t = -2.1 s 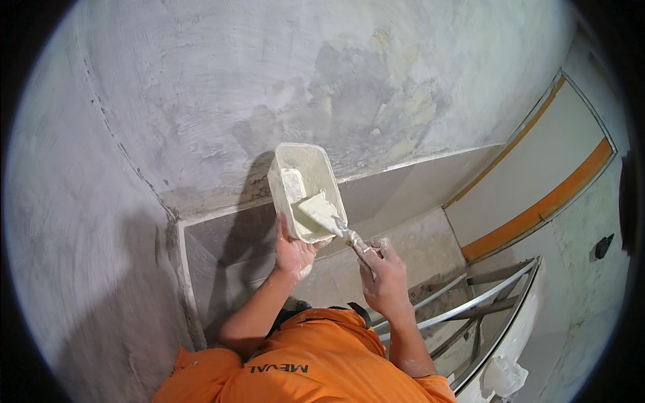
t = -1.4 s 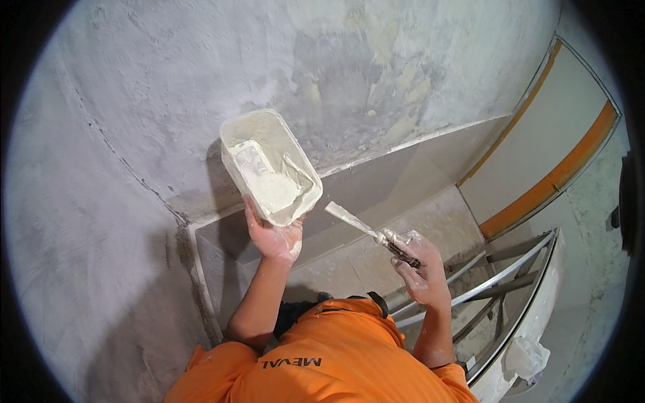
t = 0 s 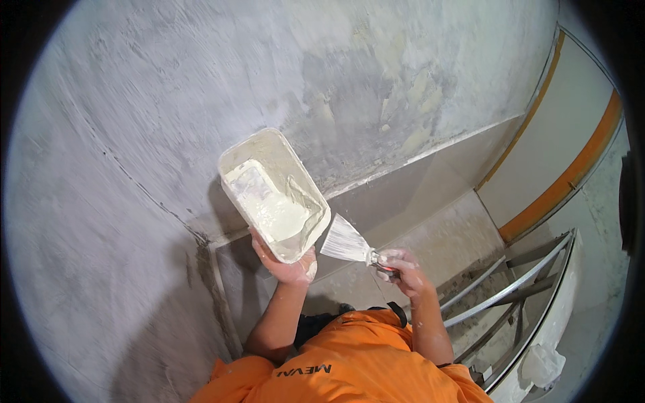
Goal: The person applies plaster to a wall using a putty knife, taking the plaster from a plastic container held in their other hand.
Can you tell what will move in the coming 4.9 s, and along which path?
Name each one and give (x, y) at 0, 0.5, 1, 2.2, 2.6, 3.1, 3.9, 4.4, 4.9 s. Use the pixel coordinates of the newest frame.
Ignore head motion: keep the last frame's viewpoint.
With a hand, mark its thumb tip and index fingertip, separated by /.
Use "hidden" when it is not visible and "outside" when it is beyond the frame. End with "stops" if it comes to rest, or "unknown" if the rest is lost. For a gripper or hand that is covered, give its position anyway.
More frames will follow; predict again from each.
white plastic plaster container: (274, 194) (311, 197) (328, 211) (288, 190) (304, 197) (283, 193) (280, 198) (284, 199) (290, 198)
metal putty knife: (365, 254) (385, 234) (377, 256) (382, 110) (389, 106) (354, 187) (344, 199) (378, 105) (365, 172)
left hand: (249, 235)/(265, 204) (277, 220)/(296, 201) (316, 216)/(319, 214) (260, 219)/(278, 195) (273, 221)/(292, 202) (251, 222)/(268, 198) (249, 232)/(259, 206) (258, 224)/(265, 204) (255, 226)/(270, 203)
right hand: (384, 259)/(377, 263) (404, 258)/(402, 242) (396, 269)/(388, 271) (388, 133)/(392, 122) (386, 132)/(390, 119) (351, 204)/(360, 188) (344, 220)/(348, 200) (365, 137)/(380, 114) (359, 202)/(367, 179)

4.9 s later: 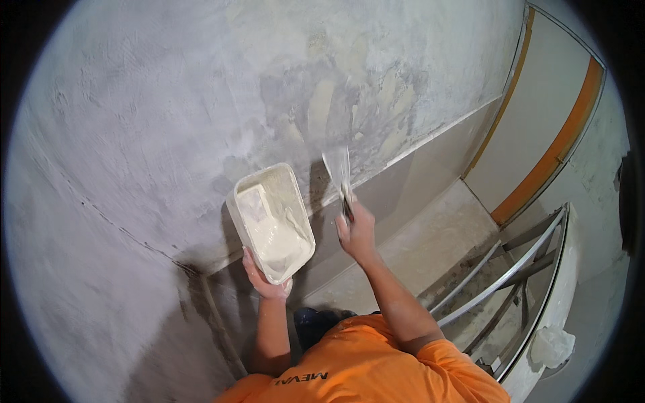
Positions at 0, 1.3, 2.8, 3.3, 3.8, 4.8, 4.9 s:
white plastic plaster container: (271, 222) (267, 224) (271, 221) (278, 221) (278, 220) (251, 219) (247, 218)
metal putty knife: (344, 184) (344, 207) (335, 166) (371, 154) (343, 216) (309, 259) (311, 260)
left hand: (240, 254)/(252, 229) (265, 253)/(251, 235) (288, 255)/(261, 238) (244, 250)/(259, 227) (246, 246)/(261, 222) (238, 257)/(249, 229) (234, 257)/(245, 229)
right hand: (341, 216)/(347, 191) (340, 226)/(348, 208) (323, 197)/(339, 168) (356, 185)/(370, 166) (346, 242)/(349, 216) (320, 273)/(327, 271) (321, 273)/(329, 274)

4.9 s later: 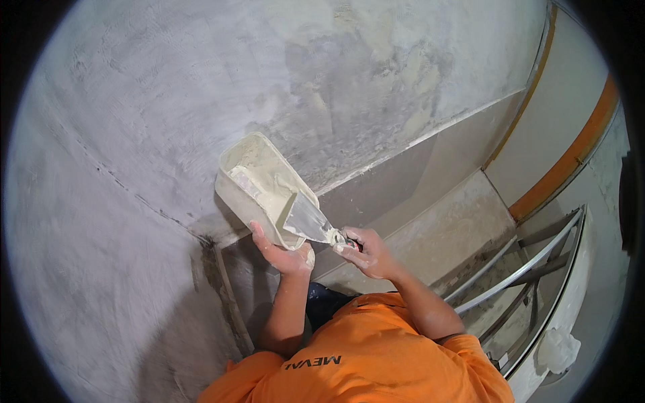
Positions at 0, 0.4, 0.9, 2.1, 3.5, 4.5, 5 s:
white plastic plaster container: (265, 187) (261, 189) (286, 192) (320, 195) (282, 189) (243, 193) (242, 199)
metal putty knife: (328, 233) (366, 241) (371, 226) (389, 228) (360, 91) (272, 63) (271, 46)
left hand: (249, 226)/(262, 199) (242, 226)/(256, 197) (270, 235)/(269, 205) (292, 215)/(306, 200) (257, 220)/(265, 198) (224, 229)/(234, 203) (231, 237)/(230, 218)
right hand: (337, 246)/(346, 248) (377, 253)/(385, 255) (386, 242)/(379, 230) (404, 250)/(404, 236) (375, 112)/(354, 104) (302, 76)/(286, 47) (272, 95)/(262, 52)

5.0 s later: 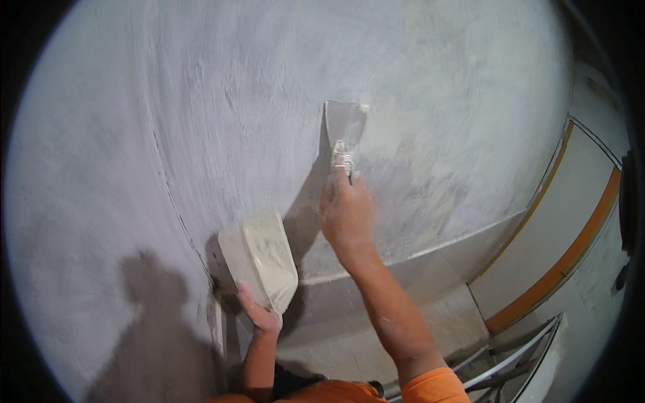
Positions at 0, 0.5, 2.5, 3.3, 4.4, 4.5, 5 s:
white plastic plaster container: (259, 261) (239, 250) (240, 255) (297, 265) (291, 263) stops
metal putty knife: (343, 149) (334, 235) (318, 202) (348, 302) (353, 308) (347, 310) (345, 312)
left hand: (239, 289)/(241, 272) (223, 289)/(221, 262) (220, 288)/(221, 262) (264, 286)/(283, 267) (255, 285)/(274, 264) (257, 286)/(277, 265) (255, 290)/(274, 269)
right hand: (328, 190)/(335, 152) (329, 259)/(333, 234) (313, 234)/(321, 213) (359, 312)/(343, 298) (362, 315)/(349, 313) (350, 320)/(346, 312) (348, 324)/(349, 311)

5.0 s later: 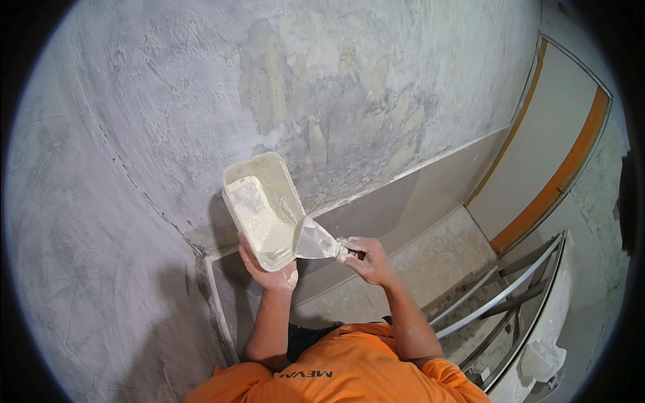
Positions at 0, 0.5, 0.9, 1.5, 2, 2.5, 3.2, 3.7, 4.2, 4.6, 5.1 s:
white plastic plaster container: (264, 210) (252, 210) (296, 215) (318, 231) (322, 224) (284, 202) (202, 206) (199, 208) (194, 214) (224, 213) (252, 207)
metal putty knife: (335, 248) (356, 233) (354, 239) (346, 270) (376, 235) (369, 208) (258, 112) (306, 170) (296, 205) (322, 206) (292, 204)
left hand: (238, 244)/(253, 218) (232, 249)/(234, 221) (271, 228)/(270, 208) (300, 229)/(300, 229) (297, 228)/(307, 225) (248, 232)/(275, 208) (186, 251)/(196, 213) (183, 254)/(188, 216) (189, 252)/(189, 226) (225, 254)/(205, 235) (222, 238)/(238, 213)
right hand: (339, 259)/(338, 246) (368, 253)/(368, 234) (370, 255)/(369, 240) (361, 268)/(359, 263) (396, 246)/(386, 242) (384, 223)/(372, 225) (278, 128)/(287, 121) (312, 187)/(326, 196) (300, 217)/(308, 224) (331, 222)/(337, 219) (324, 223)/(315, 201)

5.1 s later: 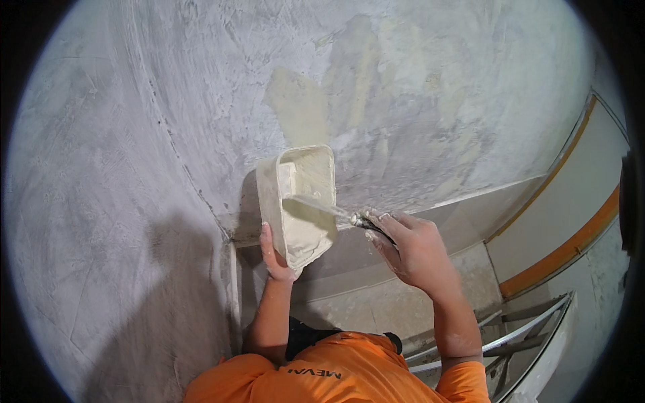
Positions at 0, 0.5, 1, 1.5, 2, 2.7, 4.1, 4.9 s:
white plastic plaster container: (297, 205) (349, 228) (358, 222) (395, 200) (283, 190) (329, 200) (320, 200) (310, 199)
metal putty knife: (349, 216) (378, 273) (394, 242) (463, 136) outside outside (397, 159) (382, 202)
left hand: (260, 230)/(280, 207) (329, 236)/(332, 227) (322, 233)/(344, 224) (350, 210)/(383, 206) (238, 230)/(265, 196) (284, 221)/(311, 203) (276, 227)/(299, 203) (266, 225)/(290, 202)
right hand: (376, 243)/(373, 219) (393, 277)/(390, 290) (410, 257)/(399, 265) (466, 154)/(456, 159) (389, 34)/(406, 24) (434, 41)/(452, 12) (390, 191)/(406, 161) (376, 225)/(388, 203)

